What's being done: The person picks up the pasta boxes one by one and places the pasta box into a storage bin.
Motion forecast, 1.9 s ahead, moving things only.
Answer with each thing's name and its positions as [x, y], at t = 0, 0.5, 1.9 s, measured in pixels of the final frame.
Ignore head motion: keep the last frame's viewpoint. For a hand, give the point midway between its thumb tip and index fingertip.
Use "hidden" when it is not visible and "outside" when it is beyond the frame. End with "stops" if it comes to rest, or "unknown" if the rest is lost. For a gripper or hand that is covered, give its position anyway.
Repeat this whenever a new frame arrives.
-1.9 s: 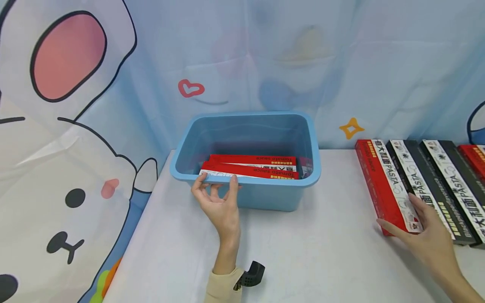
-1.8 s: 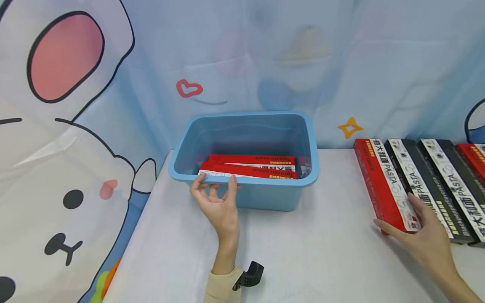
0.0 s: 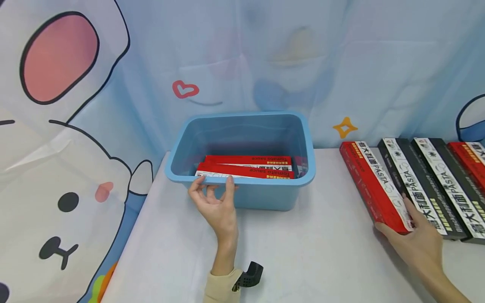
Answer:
red pasta box: [376, 185] [389, 178] [276, 140]
right hand: [402, 207] [420, 206] [314, 144]

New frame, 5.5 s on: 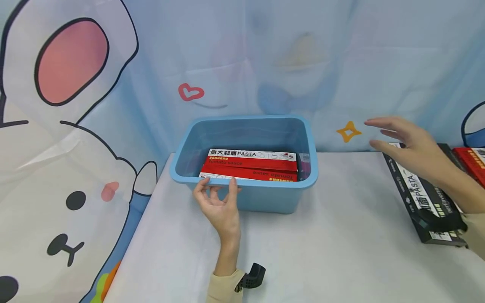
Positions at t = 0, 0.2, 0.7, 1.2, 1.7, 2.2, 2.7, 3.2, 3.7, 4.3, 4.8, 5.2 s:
black pasta box: [421, 193] [421, 193] [421, 193] [421, 193] [421, 193] [421, 189] [423, 189] [417, 182] [405, 157] [331, 138] [277, 151] [267, 160]
left hand: [235, 177] [235, 177] [236, 178] [236, 178] [237, 178] [237, 178] [236, 178] [236, 178] [237, 178] [247, 173] stops
right hand: [377, 133] [414, 155] [454, 195] [449, 206] [444, 213] [445, 217] [454, 220] [452, 211] [444, 189] [381, 161] [320, 155] [303, 159]

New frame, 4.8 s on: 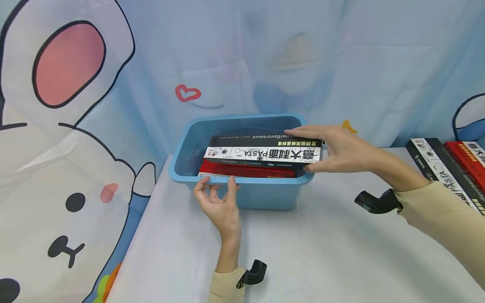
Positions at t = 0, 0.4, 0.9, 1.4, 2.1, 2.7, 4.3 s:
black pasta box: [263, 151] [254, 162] [244, 164] [243, 164] [245, 171] stops
right hand: [307, 152] [291, 157] [281, 160] [282, 160] [279, 155] [313, 146] unknown

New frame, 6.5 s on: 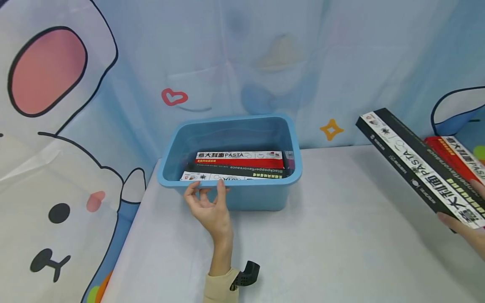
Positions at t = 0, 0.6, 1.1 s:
black pasta box: [423, 167] [336, 143] hidden
right hand: [459, 194] [389, 164] unknown

